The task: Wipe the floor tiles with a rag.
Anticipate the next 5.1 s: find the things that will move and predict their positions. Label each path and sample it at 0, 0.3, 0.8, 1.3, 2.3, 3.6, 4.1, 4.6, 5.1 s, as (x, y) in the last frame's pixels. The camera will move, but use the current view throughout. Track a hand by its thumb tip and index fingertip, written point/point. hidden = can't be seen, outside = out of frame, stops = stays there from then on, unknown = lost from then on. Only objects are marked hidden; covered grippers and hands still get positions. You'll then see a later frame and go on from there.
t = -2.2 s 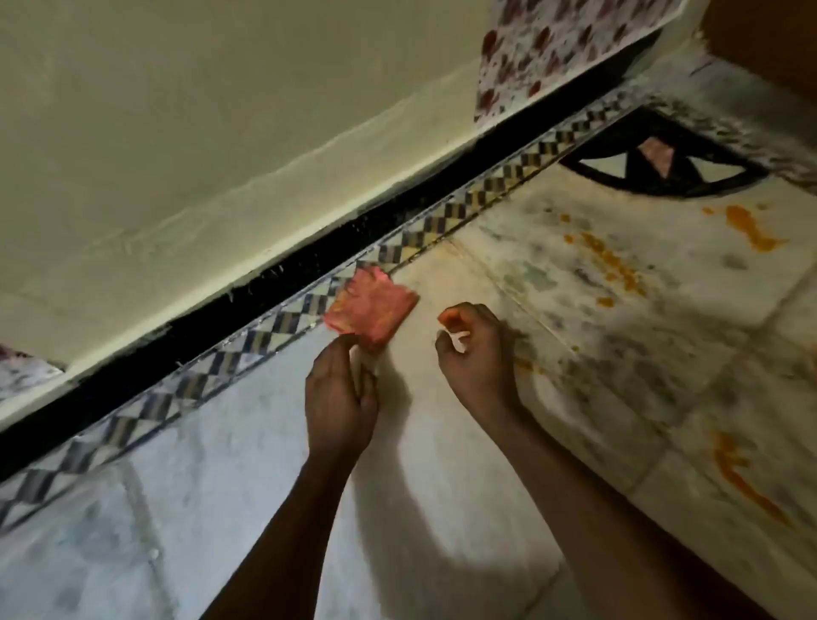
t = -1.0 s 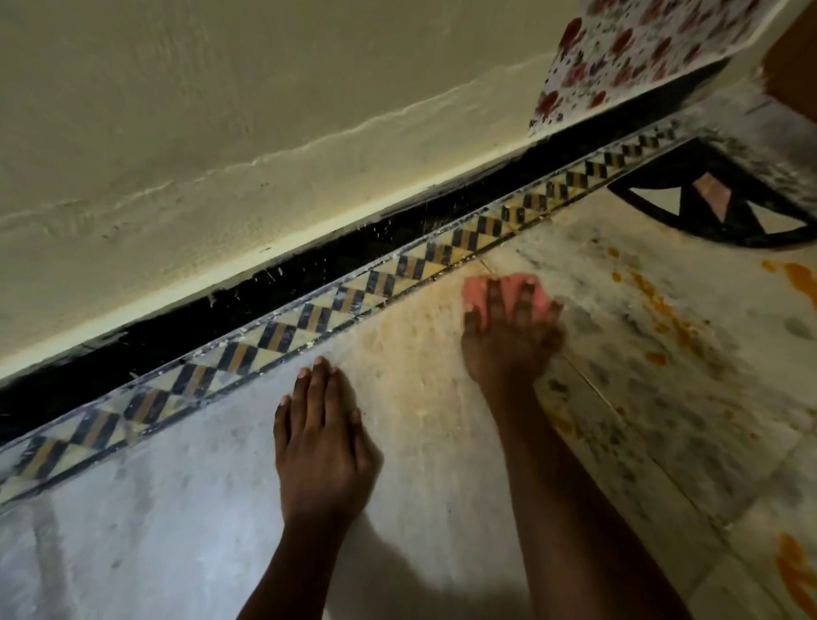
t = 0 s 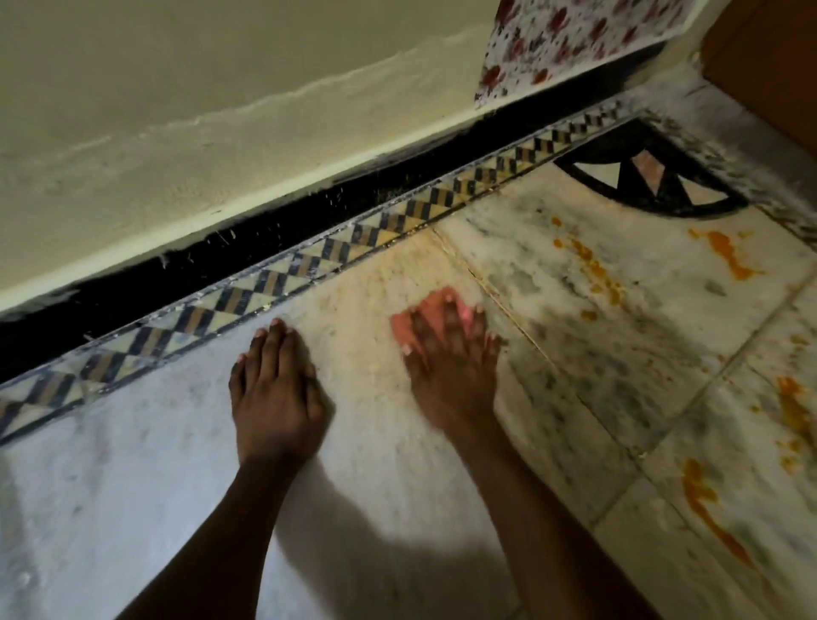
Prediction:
pink-red rag: (434, 325) (532, 366) (516, 337) (522, 341) (602, 425) (720, 504) (739, 522) (767, 593) outside
left hand: (308, 370)/(286, 330) (310, 370)/(288, 332) (311, 369)/(289, 329) (312, 371)/(290, 333) (543, 531)/(522, 473) (578, 562)/(540, 507) (565, 560)/(528, 504) outside/(543, 571) outside/(544, 572)
right hand: (415, 343)/(423, 304) (505, 374)/(536, 348) (493, 345)/(517, 319) (495, 349)/(521, 316) (576, 454)/(585, 402) (709, 522)/(701, 467) (725, 544)/(716, 488) outside/(726, 546) outside

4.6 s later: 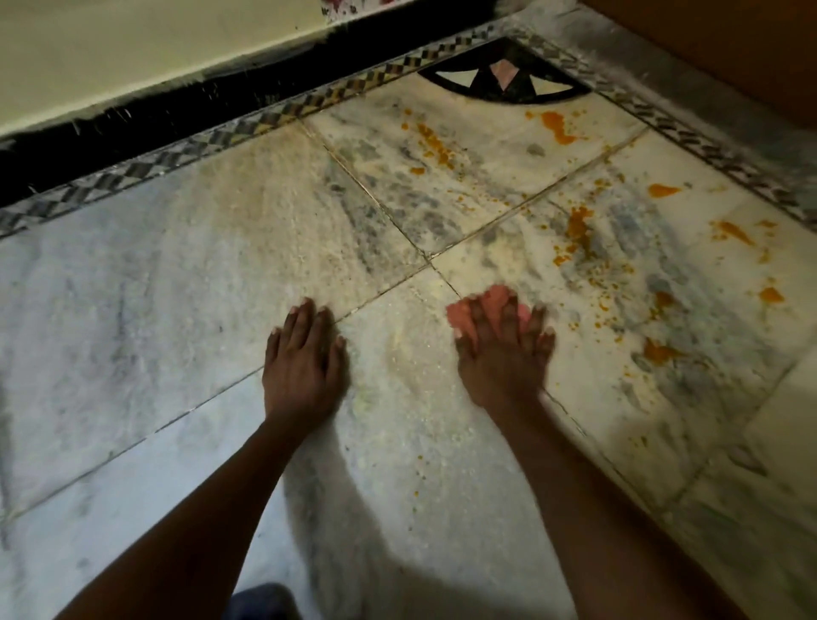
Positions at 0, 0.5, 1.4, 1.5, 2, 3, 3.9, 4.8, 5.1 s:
pink-red rag: (493, 320) (421, 399) (411, 418) (414, 522) (452, 564) (502, 400) (568, 434) (623, 545) (651, 493)
left hand: (338, 339)/(322, 308) (339, 340)/(322, 308) (340, 340)/(322, 311) (341, 344)/(321, 315) (353, 402)/(333, 359) (354, 395)/(332, 358) (494, 442)/(455, 380) (535, 450)/(524, 396) (535, 450)/(524, 395)
right hand: (461, 334)/(473, 298) (403, 437)/(389, 392) (402, 466)/(381, 418) (412, 561)/(375, 523) (459, 596)/(421, 549) (493, 425)/(484, 381) (554, 464)/(543, 416) (616, 581)/(594, 525) (625, 525)/(619, 469)

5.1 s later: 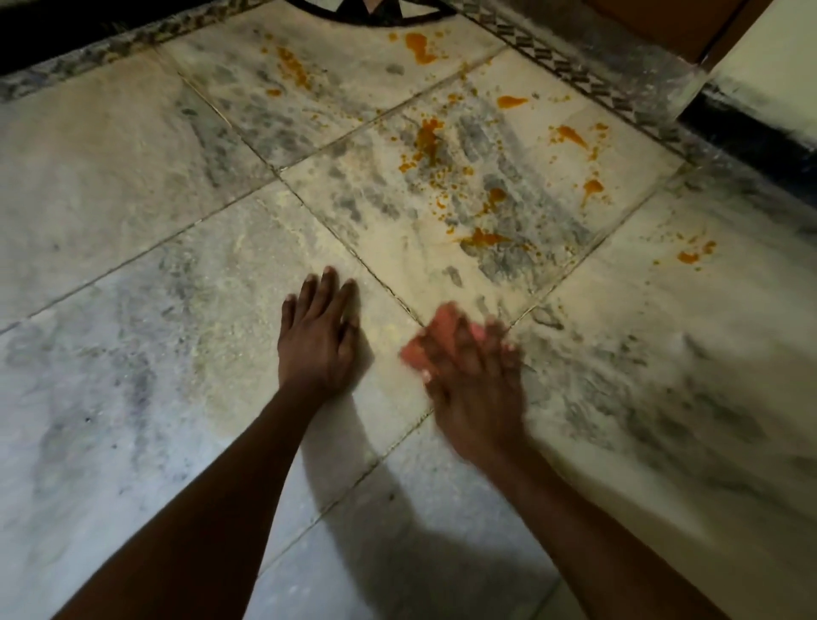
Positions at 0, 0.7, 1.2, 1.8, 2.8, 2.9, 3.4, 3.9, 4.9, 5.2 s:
pink-red rag: (451, 346) (462, 434) (554, 354) (523, 363) (517, 319) (578, 300) (562, 261) (546, 237) (511, 233) (547, 278)
left hand: (353, 322)/(348, 278) (355, 326)/(349, 284) (394, 336)/(382, 288) (432, 331)/(416, 291) (429, 328)/(405, 291) stops
right hand: (429, 375)/(426, 331) (458, 463)/(438, 415) (529, 364)/(542, 332) (498, 389)/(504, 345) (499, 343)/(505, 299) (554, 313)/(576, 281) (543, 270)/(561, 246) (520, 241)/(540, 221) (480, 245)/(489, 218) (535, 291)/(549, 256)

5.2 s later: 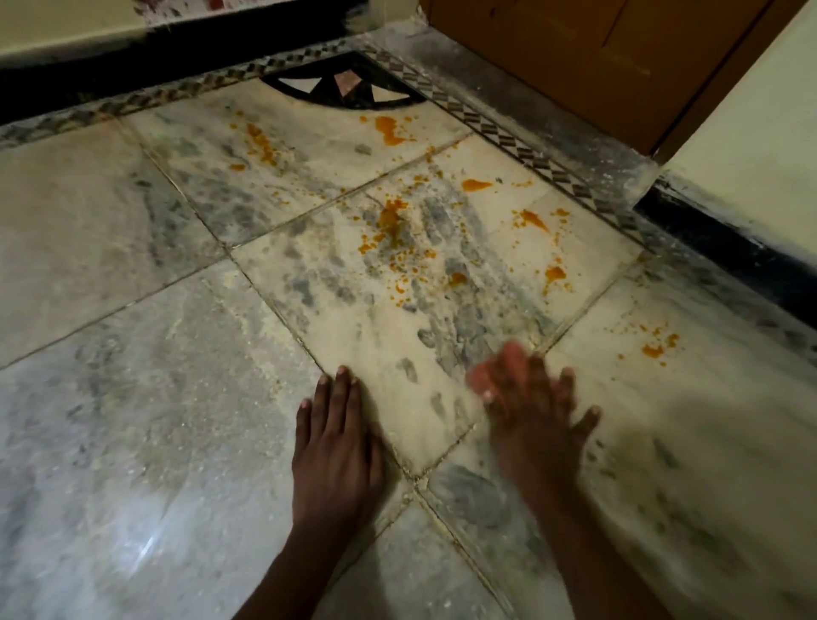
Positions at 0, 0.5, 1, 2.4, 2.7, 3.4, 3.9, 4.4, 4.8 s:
pink-red rag: (507, 375) (511, 376) (474, 348) (438, 308) (402, 272) (456, 254) (432, 212) (414, 198) (417, 229)
left hand: (370, 431)/(351, 381) (372, 430)/(352, 381) (372, 434)/(353, 385) (307, 281)/(291, 247) (307, 280)/(290, 245) (306, 275)/(292, 243) (307, 282)/(294, 249) stops
right hand: (494, 389)/(508, 350) (493, 390)/(508, 354) (505, 299)/(476, 313) (414, 332)/(428, 299) (381, 293)/(394, 264) (424, 251)/(448, 241) (398, 209)/(418, 203) (382, 199)/(396, 187) (395, 238)/(407, 228)

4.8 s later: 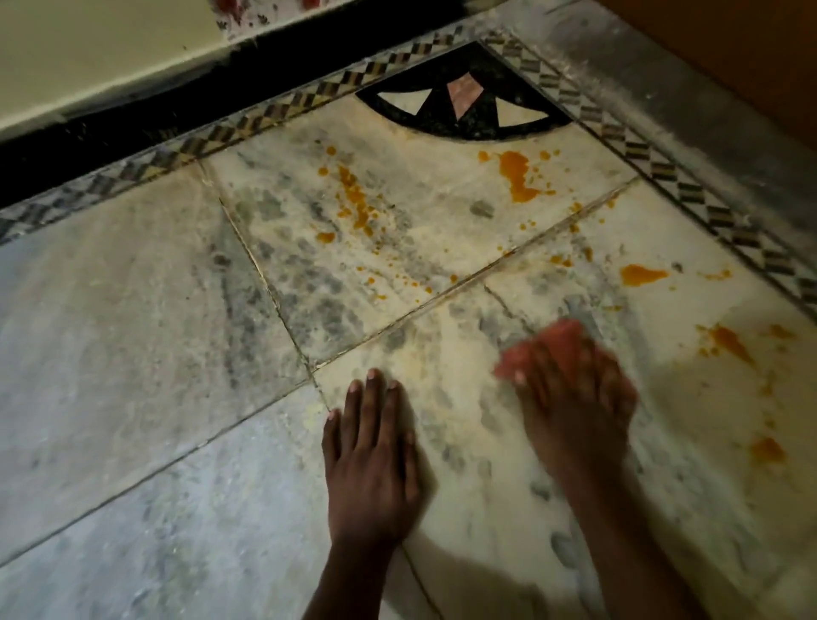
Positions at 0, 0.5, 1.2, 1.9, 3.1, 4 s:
pink-red rag: (555, 362) (559, 383) (455, 439) (485, 316) (349, 281) (317, 244)
left hand: (404, 438)/(389, 386) (405, 437)/(387, 384) (312, 352)/(300, 305) (266, 319)/(250, 287) (264, 318)/(251, 284) (231, 244)/(214, 217)
right hand: (525, 377)/(538, 346) (522, 397)/(534, 359) (421, 476)/(426, 426) (445, 304)/(477, 293) (324, 305)/(324, 270) (294, 268)/(297, 242)

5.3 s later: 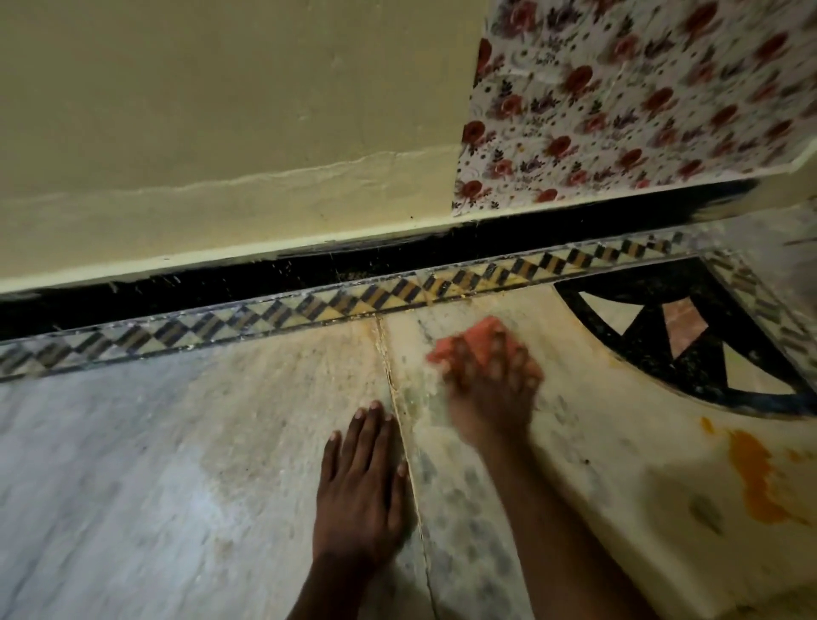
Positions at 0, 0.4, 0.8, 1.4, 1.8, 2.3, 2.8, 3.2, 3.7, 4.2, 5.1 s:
pink-red rag: (485, 355) (524, 341) (547, 358) (524, 299) (555, 329) (599, 381) (615, 406) (682, 499) (703, 531) (776, 580) outside
left hand: (398, 467)/(388, 415) (399, 468)/(387, 415) (399, 467)/(388, 417) (399, 468)/(388, 417) (398, 466)/(386, 416) (398, 467)/(385, 416) (401, 468)/(388, 417) (409, 472)/(395, 418) (581, 619)/(563, 547) (600, 615)/(586, 538) outside
right hand: (448, 363)/(463, 331) (484, 333)/(509, 311) (514, 352)/(535, 332) (488, 289)/(510, 272) (533, 327)/(554, 303) (569, 378)/(585, 359) (577, 402)/(591, 374) (647, 504)/(660, 465) (666, 532)/(668, 488) (730, 584)/(733, 533) outside

